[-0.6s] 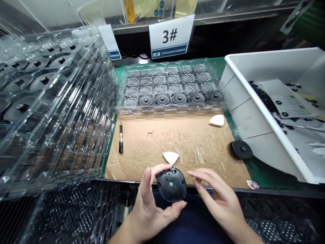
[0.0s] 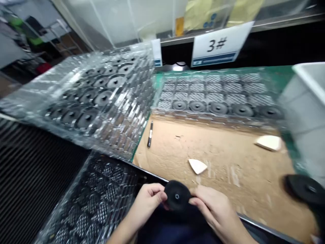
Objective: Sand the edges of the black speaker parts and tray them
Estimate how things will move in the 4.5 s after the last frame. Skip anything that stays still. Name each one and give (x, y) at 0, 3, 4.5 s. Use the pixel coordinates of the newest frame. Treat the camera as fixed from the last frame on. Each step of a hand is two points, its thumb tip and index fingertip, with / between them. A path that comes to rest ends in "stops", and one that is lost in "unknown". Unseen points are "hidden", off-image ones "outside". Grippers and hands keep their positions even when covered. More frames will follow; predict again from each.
black rounded speaker part: hidden outside (172, 149)
white triangular sanding sponge: (198, 166) (198, 166) (194, 159)
right hand: (196, 197)/(194, 203) outside (199, 161)/(192, 153)

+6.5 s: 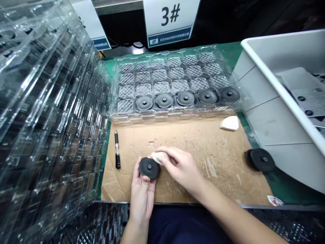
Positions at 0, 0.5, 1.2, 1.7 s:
black rounded speaker part: (149, 168) (160, 175) (178, 197) (196, 221)
white triangular sanding sponge: (158, 158) (193, 175) (193, 213) (207, 217)
left hand: (146, 172)/(141, 158) (155, 185)/(154, 160) (180, 213)/(170, 173) (181, 224)/(182, 186)
right hand: (159, 159)/(152, 157) (191, 177)/(182, 172) (194, 214)/(177, 217) (232, 212)/(210, 214)

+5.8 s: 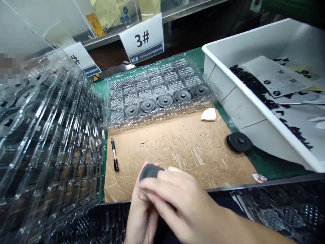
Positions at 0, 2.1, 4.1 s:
black rounded speaker part: (151, 178) (159, 193) (160, 195)
white triangular sanding sponge: (145, 190) (167, 188) (150, 178)
left hand: (149, 183)/(144, 165) (147, 204)/(154, 171) (143, 205)/(151, 172)
right hand: (154, 189)/(142, 188) (177, 197)/(159, 191) (174, 190)/(156, 183)

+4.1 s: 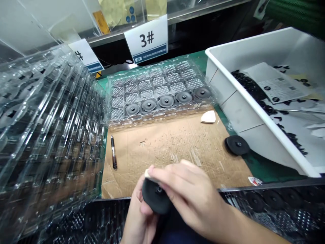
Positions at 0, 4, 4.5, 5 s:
black rounded speaker part: (157, 192) (147, 189) (148, 195) (149, 203)
white triangular sanding sponge: (150, 174) (154, 210) (157, 174) (151, 160)
left hand: (141, 200)/(150, 169) (141, 200)/(141, 171) unknown
right hand: (173, 187)/(155, 180) (148, 208)/(134, 210) (174, 183)/(159, 179) (162, 161)/(147, 162)

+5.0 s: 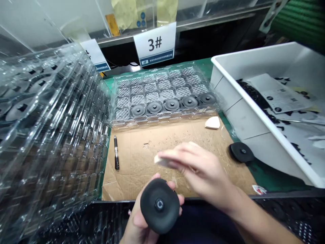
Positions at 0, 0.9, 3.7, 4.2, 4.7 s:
black rounded speaker part: (160, 205) (152, 197) hidden hidden hidden
left hand: (139, 217)/(158, 179) (162, 209)/(119, 177) outside unknown
right hand: (174, 164)/(158, 163) (173, 174)/(166, 172) unknown

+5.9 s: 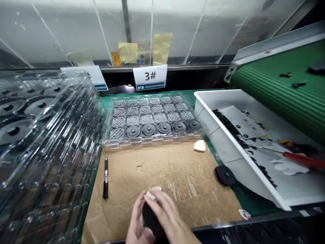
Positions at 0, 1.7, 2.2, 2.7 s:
black rounded speaker part: (152, 217) (159, 236) (162, 237) (164, 238)
white triangular sanding sponge: (155, 190) outside (157, 222) (165, 189)
left hand: (140, 224)/(140, 195) (161, 238)/(154, 202) unknown
right hand: (152, 233)/(148, 198) outside (170, 230)/(157, 233) (169, 194)/(158, 186)

